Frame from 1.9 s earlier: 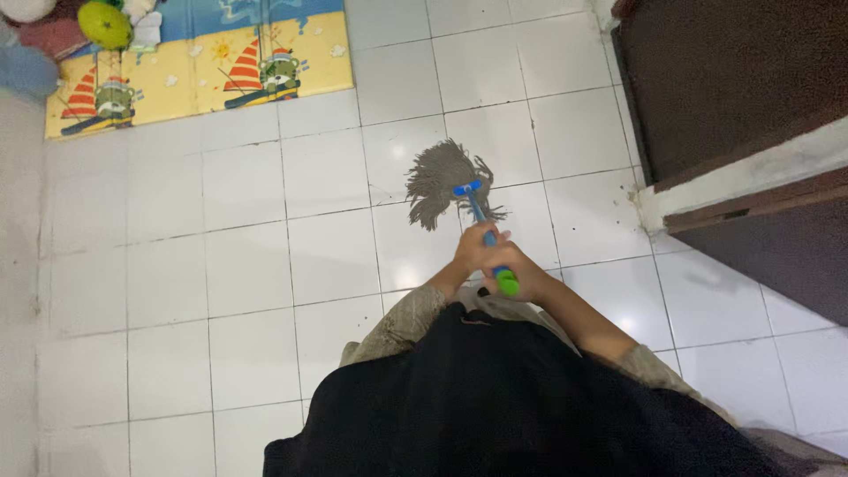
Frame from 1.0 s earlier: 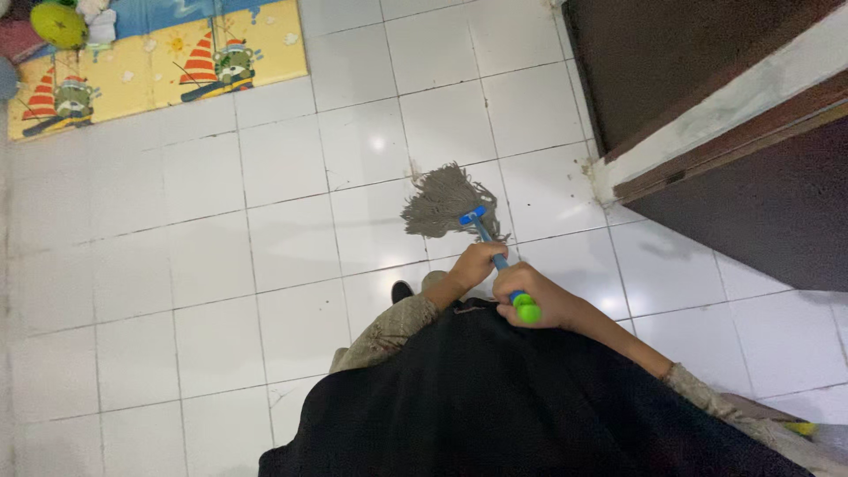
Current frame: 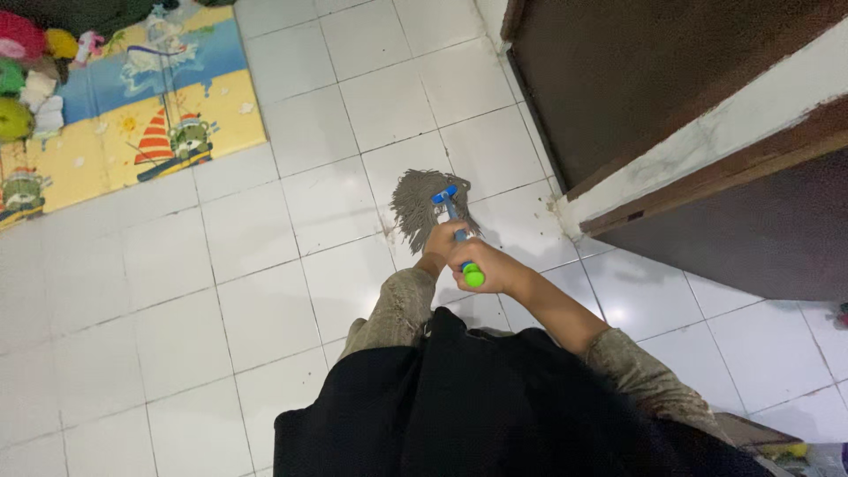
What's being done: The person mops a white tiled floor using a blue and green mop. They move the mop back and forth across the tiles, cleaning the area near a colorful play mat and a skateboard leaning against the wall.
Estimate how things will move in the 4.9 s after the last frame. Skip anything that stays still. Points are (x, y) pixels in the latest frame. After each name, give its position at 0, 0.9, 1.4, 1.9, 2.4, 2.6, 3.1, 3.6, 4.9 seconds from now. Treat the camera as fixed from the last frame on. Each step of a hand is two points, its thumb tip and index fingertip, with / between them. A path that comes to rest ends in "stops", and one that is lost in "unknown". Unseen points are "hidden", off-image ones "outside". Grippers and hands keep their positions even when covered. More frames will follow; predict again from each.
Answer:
string mop with blue and green handle: (452, 213) (454, 224) (453, 236) (446, 243) (452, 235) (452, 236) (454, 215) (457, 158) (471, 180)
left hand: (470, 240)/(466, 232) (469, 238)/(469, 232) (482, 256)/(472, 246) (477, 273)/(475, 264) (473, 267)/(479, 263) (477, 270)/(482, 265) (479, 255)/(479, 252) (470, 194)/(468, 194) (495, 216)/(490, 213)
right hand: (460, 282)/(467, 279) (486, 298)/(492, 292) (474, 313)/(485, 308) (465, 318)/(479, 307) (473, 309)/(488, 298) (480, 312)/(495, 301) (470, 300)/(483, 293) (453, 219)/(461, 214) (483, 248)/(494, 244)

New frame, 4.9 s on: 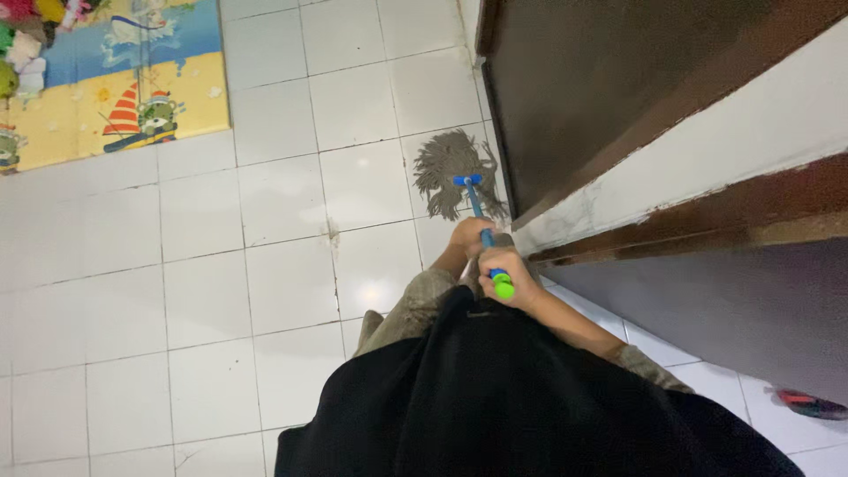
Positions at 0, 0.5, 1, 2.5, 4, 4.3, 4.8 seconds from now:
string mop with blue and green handle: (476, 204) (484, 212) (515, 260) (472, 212) (445, 276) (442, 280) (439, 284)
left hand: (495, 239)/(490, 236) (502, 255)/(497, 246) (534, 287)/(527, 281) (490, 235)/(488, 229) (489, 297)/(478, 297) (483, 295)/(477, 297) (464, 312)/(471, 311)
right hand: (481, 277)/(492, 275) (494, 290)/(509, 284) (548, 333)/(562, 326) (487, 278)/(495, 274) (477, 358)/(488, 351) (479, 367)/(490, 357) (453, 380)/(465, 378)

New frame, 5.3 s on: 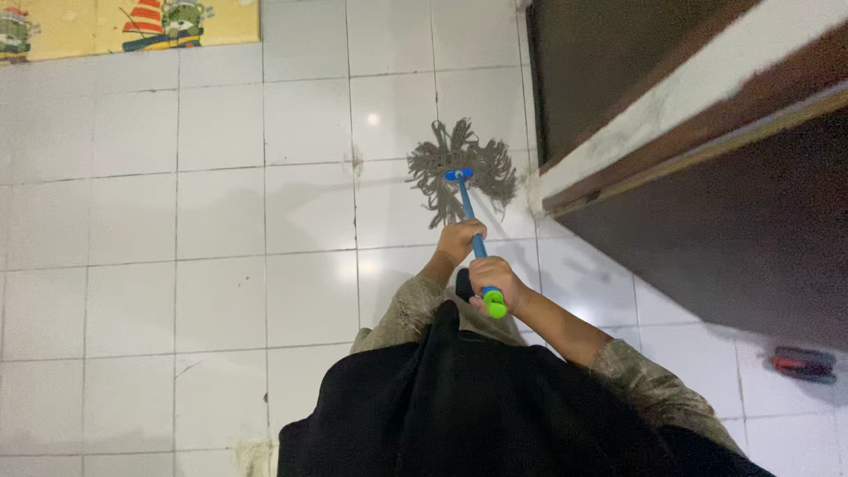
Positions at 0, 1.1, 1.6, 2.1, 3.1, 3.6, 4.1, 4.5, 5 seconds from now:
string mop with blue and green handle: (466, 203) (463, 180) (442, 217) (433, 242) (431, 204) (424, 191) (408, 216) (393, 266) (390, 320)
left hand: (480, 235)/(480, 236) (494, 213)/(481, 217) (459, 247)/(459, 241) (455, 273)/(452, 267) (446, 227)/(451, 229) (441, 208)/(447, 204) (442, 241)/(428, 241) (434, 290)/(423, 285) (428, 326)/(423, 319)
right hand: (469, 298)/(486, 294) (480, 270)/(494, 261) (439, 304)/(456, 293) (436, 341)/(450, 329) (434, 289)/(443, 289) (438, 243)/(445, 242) (403, 292)/(414, 290) (389, 339)/(405, 334) (383, 406)/(396, 404)

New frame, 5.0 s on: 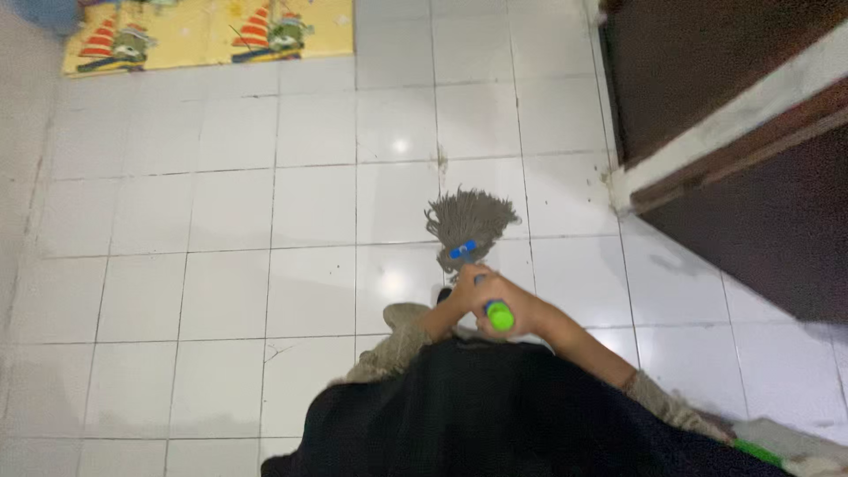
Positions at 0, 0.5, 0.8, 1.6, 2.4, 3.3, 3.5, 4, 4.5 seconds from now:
string mop with blue and green handle: (470, 261) (457, 277) (454, 273) (409, 193) (432, 262) (424, 300) (422, 290) (409, 199) (387, 169)
left hand: (499, 281)/(493, 275) (483, 300)/(474, 309) (481, 293)/(472, 301) (436, 211)/(430, 209) (470, 278)/(462, 284) (463, 322)/(448, 328) (462, 308)/(449, 315) (441, 234)/(430, 240) (415, 191)/(406, 201)
right hand: (481, 322)/(494, 320) (470, 390)/(479, 380) (459, 366)/(468, 362) (422, 248)/(426, 244) (455, 339)/(465, 335) (440, 404)/(452, 395) (433, 382)/(447, 376) (397, 281)/(408, 279) (384, 225)/(390, 225)

